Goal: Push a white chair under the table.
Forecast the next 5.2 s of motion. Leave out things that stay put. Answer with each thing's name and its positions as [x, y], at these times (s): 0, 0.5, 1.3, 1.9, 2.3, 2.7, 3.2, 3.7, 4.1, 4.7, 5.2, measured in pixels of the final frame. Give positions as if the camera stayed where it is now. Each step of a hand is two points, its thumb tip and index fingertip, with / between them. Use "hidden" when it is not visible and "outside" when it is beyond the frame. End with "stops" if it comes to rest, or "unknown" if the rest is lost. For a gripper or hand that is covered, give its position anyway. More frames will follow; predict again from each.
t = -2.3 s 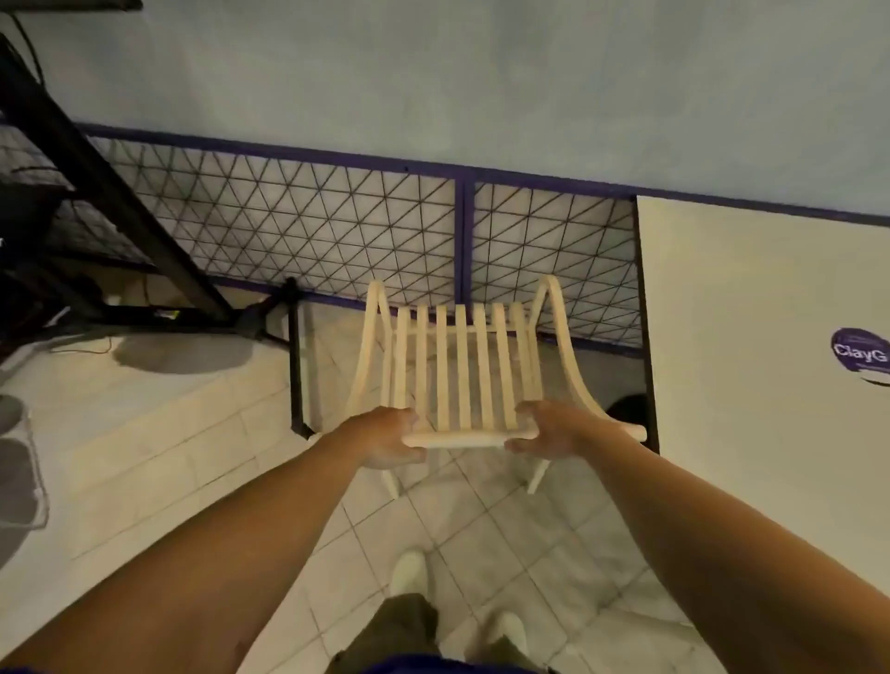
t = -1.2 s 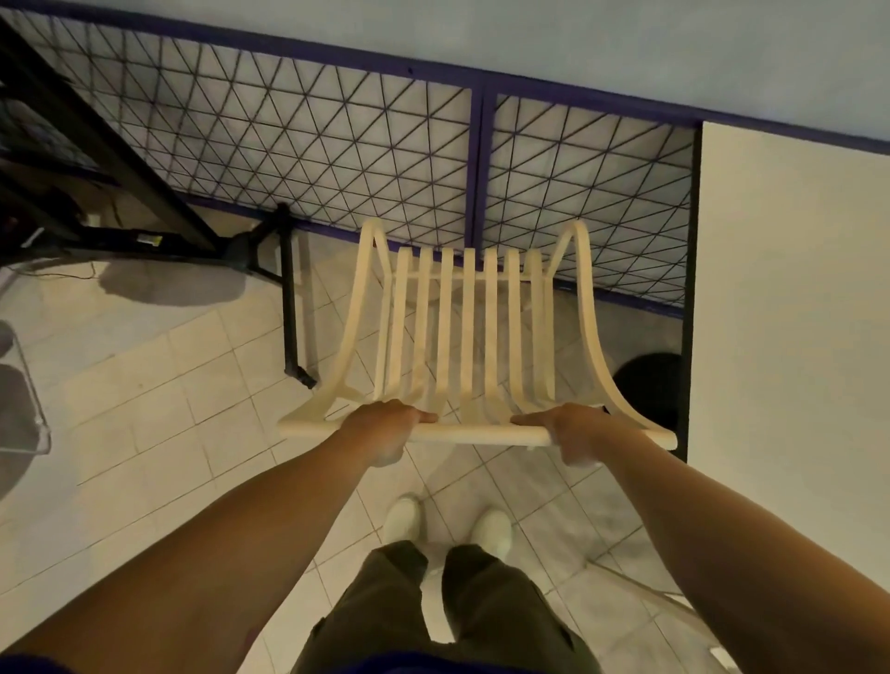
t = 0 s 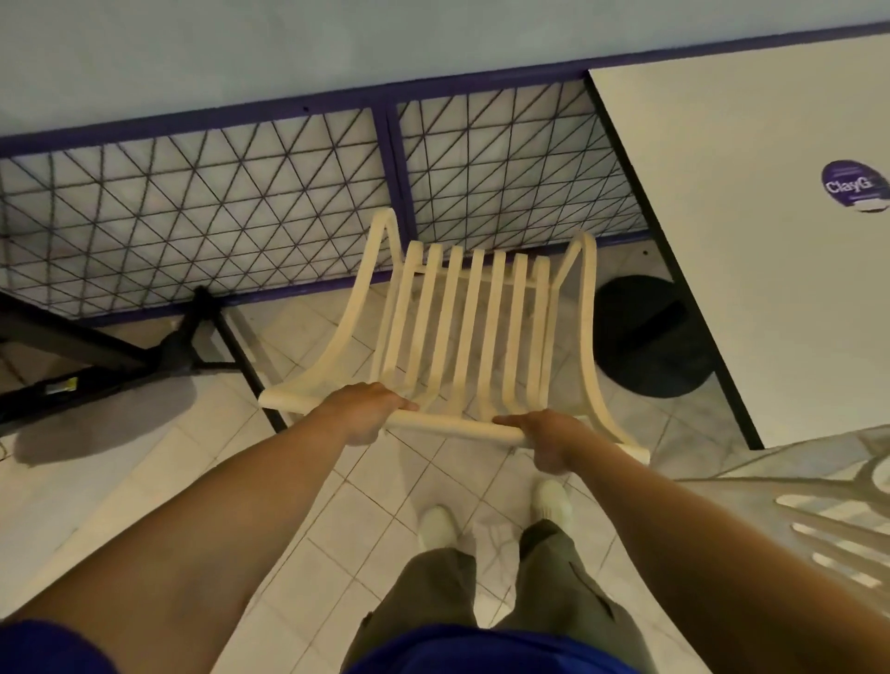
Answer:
white slatted armchair: [466, 347] [475, 343] [465, 337] [454, 338] [451, 340] [459, 343] [450, 328] [450, 318] [451, 323] [449, 318] [455, 326]
left hand: [368, 418]/[420, 400] [377, 411]/[415, 395] [361, 412]/[417, 396] [341, 372]/[395, 377] [335, 364]/[388, 370] [332, 362]/[387, 371] [328, 350]/[383, 359] [325, 309]/[374, 329] [324, 301]/[370, 326] stops
right hand: [538, 453]/[494, 412] [525, 458]/[493, 416] [538, 453]/[501, 409] [488, 474]/[461, 418] [466, 479]/[451, 421] [444, 472]/[446, 418] [443, 465]/[435, 406] [408, 444]/[414, 386] [393, 441]/[407, 385] [389, 436]/[405, 387] [386, 439]/[405, 386]

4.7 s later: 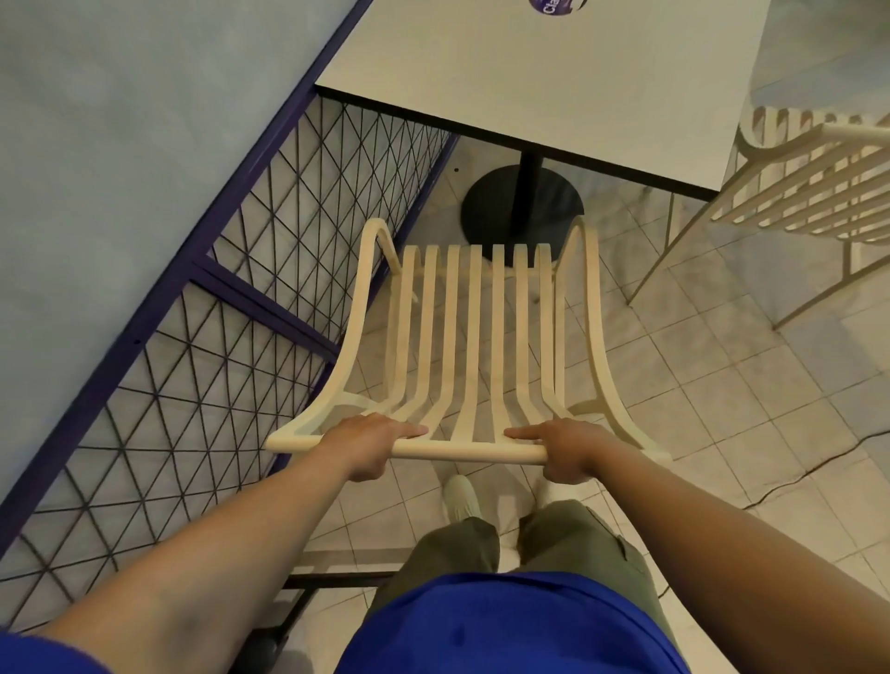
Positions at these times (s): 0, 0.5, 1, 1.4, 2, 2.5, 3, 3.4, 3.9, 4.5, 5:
white slatted armchair: [473, 347] [487, 345] [473, 341] [454, 339] [428, 333] [420, 344] [405, 347] [394, 344] [404, 345] [371, 323] [370, 324]
left hand: [383, 454]/[429, 425] [379, 450]/[428, 419] [379, 452]/[429, 419] [358, 446]/[410, 419] [295, 407]/[357, 392] [288, 423]/[350, 407] [277, 424]/[336, 407] [265, 428]/[333, 408] [263, 425]/[333, 408] [262, 431]/[330, 409] [251, 423]/[324, 405]
right hand: [548, 469]/[505, 426] [551, 473]/[506, 426] [562, 475]/[505, 426] [537, 484]/[486, 432] [456, 477]/[422, 419] [449, 491]/[418, 431] [428, 497]/[402, 434] [411, 500]/[403, 437] [415, 496]/[401, 433] [416, 496]/[397, 436] [402, 502]/[390, 435]

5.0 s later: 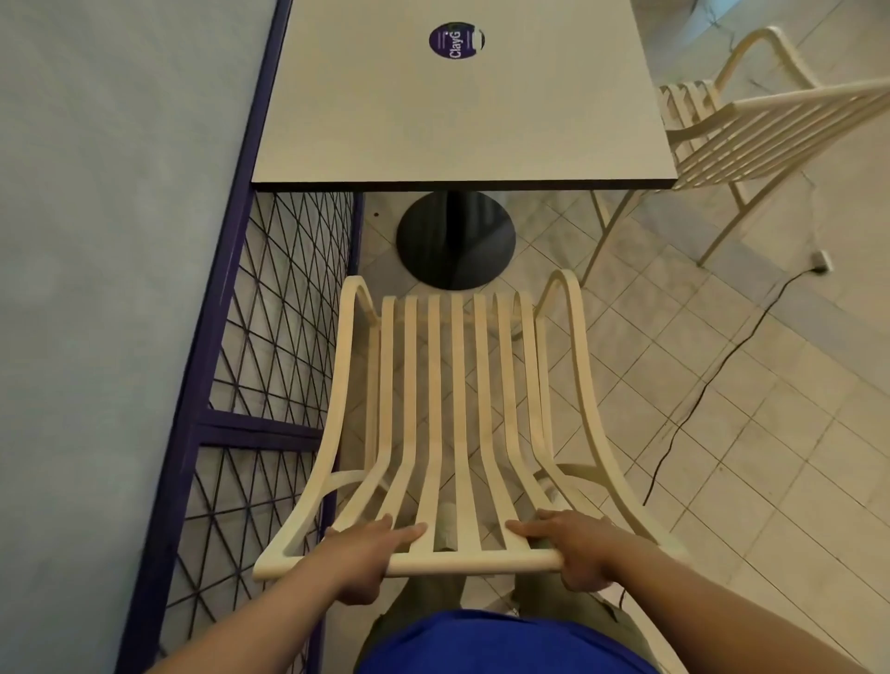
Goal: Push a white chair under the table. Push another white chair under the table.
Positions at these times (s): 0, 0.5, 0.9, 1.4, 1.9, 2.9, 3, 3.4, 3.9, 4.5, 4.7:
white slatted armchair: [459, 417] [460, 416] [460, 417] [460, 415] [460, 416] [475, 291] stops
left hand: [368, 578]/[429, 518] [388, 587]/[424, 520] [413, 590]/[420, 520] [368, 581]/[422, 520] [388, 590]/[421, 518] [723, 497]/[697, 462] [761, 490]/[735, 453] [822, 435]/[797, 404] [793, 270]/[775, 254] [832, 163]/[806, 156] [860, 134]/[833, 127]
right hand: [564, 582]/[508, 517] [560, 586]/[510, 519] [546, 590]/[511, 519] [560, 582]/[507, 518] [551, 585]/[509, 518] [804, 503]/[780, 474] [834, 499]/[806, 468] outside/[872, 428] [864, 276]/[847, 266] [883, 156]/[860, 155] outside/[884, 112]

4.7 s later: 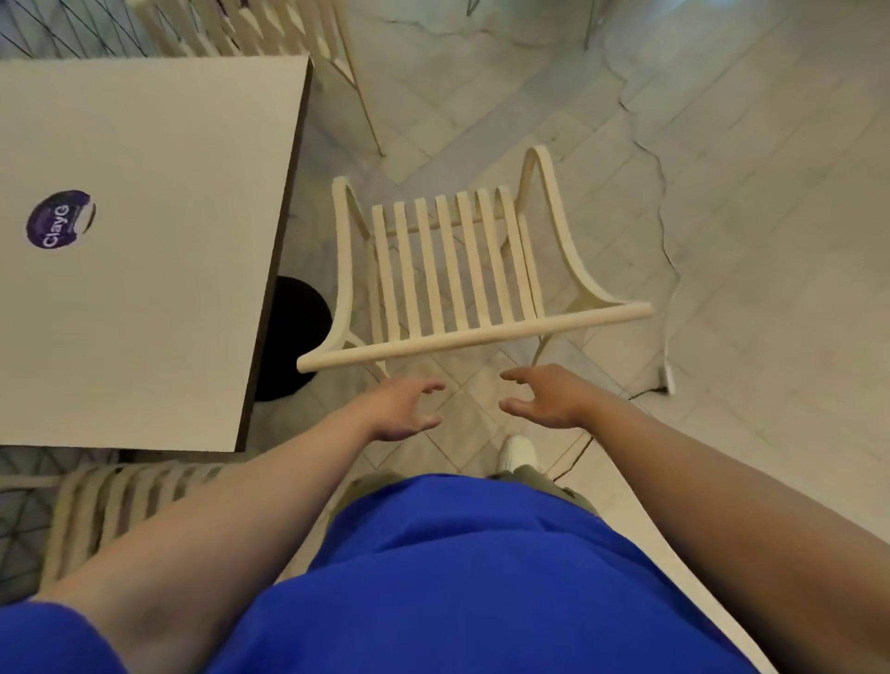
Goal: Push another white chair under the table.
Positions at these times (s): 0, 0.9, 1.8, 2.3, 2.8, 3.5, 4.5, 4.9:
white slatted armchair: [452, 278] [453, 281] [466, 258] [477, 255] [474, 257] [481, 251] [480, 262] [481, 260]
left hand: [442, 417]/[444, 382] [390, 365]/[437, 333] [454, 349]/[484, 307] [513, 341]/[528, 293] [518, 342]/[527, 295] [534, 335]/[539, 287] [605, 260]/[568, 279] [606, 250]/[567, 279]
right hand: [500, 400]/[504, 369] [559, 339]/[504, 323] [600, 278]/[543, 277] [628, 247]/[572, 253] [633, 239]/[585, 246] [636, 219]/[582, 236] [622, 209]/[586, 212] [626, 196]/[582, 212]

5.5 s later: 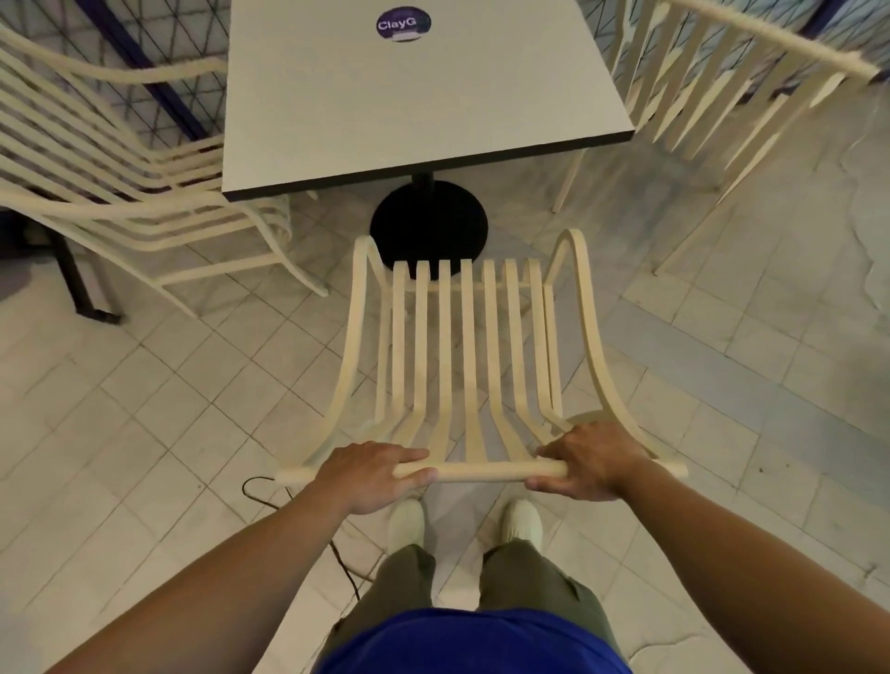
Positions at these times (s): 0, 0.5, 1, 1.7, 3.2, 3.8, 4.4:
white slatted armchair: [470, 364] [460, 355] [461, 362] [462, 342] [458, 350] stops
left hand: [436, 472]/[428, 450] [463, 467]/[448, 449] [461, 468]/[450, 441] [445, 427]/[434, 410] [441, 444]/[408, 442] [442, 454]/[411, 446] [423, 452]/[424, 441]
right hand: [525, 481]/[534, 448] [557, 457]/[565, 435] [555, 438]/[535, 421] [540, 401]/[560, 408] [562, 411]/[568, 417] [561, 423]/[570, 426] [562, 422]/[561, 422]

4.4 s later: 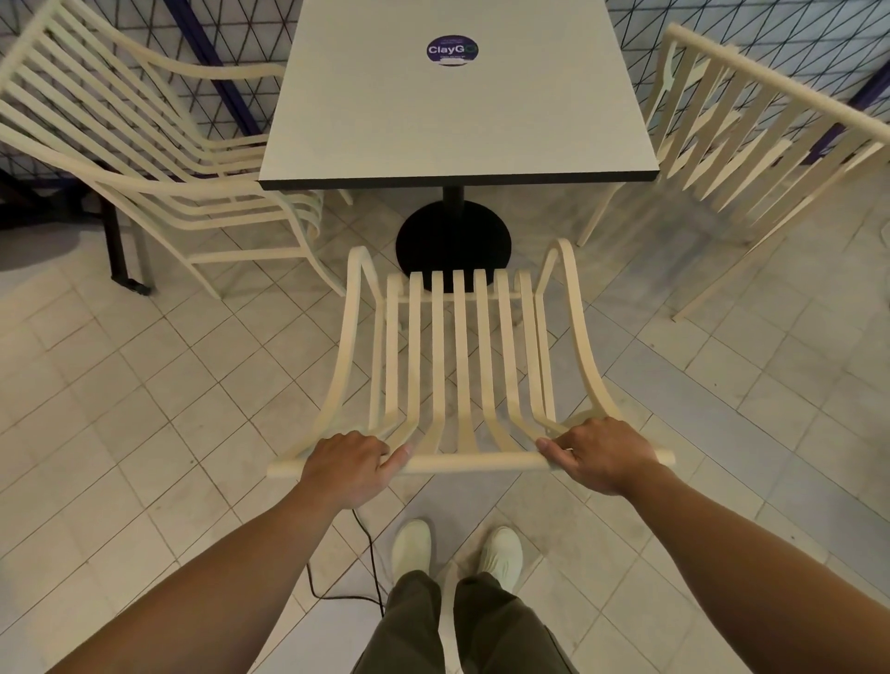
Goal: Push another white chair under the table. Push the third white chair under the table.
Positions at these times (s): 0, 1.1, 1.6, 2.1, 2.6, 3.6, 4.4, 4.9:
white slatted armchair: [462, 366] [463, 369] [464, 360] [467, 360] [475, 335] [475, 335] [475, 335] hidden
left hand: [401, 448]/[405, 439] [408, 443]/[386, 453] [420, 458]/[398, 449] [497, 448]/[453, 458] [720, 528]/[669, 512] [842, 380]/[801, 367] [802, 177]/[771, 180] [788, 44]/[768, 54]
right hand: [542, 438]/[546, 443] [543, 445]/[547, 449] [523, 452]/[539, 462] [583, 451]/[593, 453] [761, 536]/[754, 538] outside [888, 173]/[860, 194] [866, 59]/[850, 78]

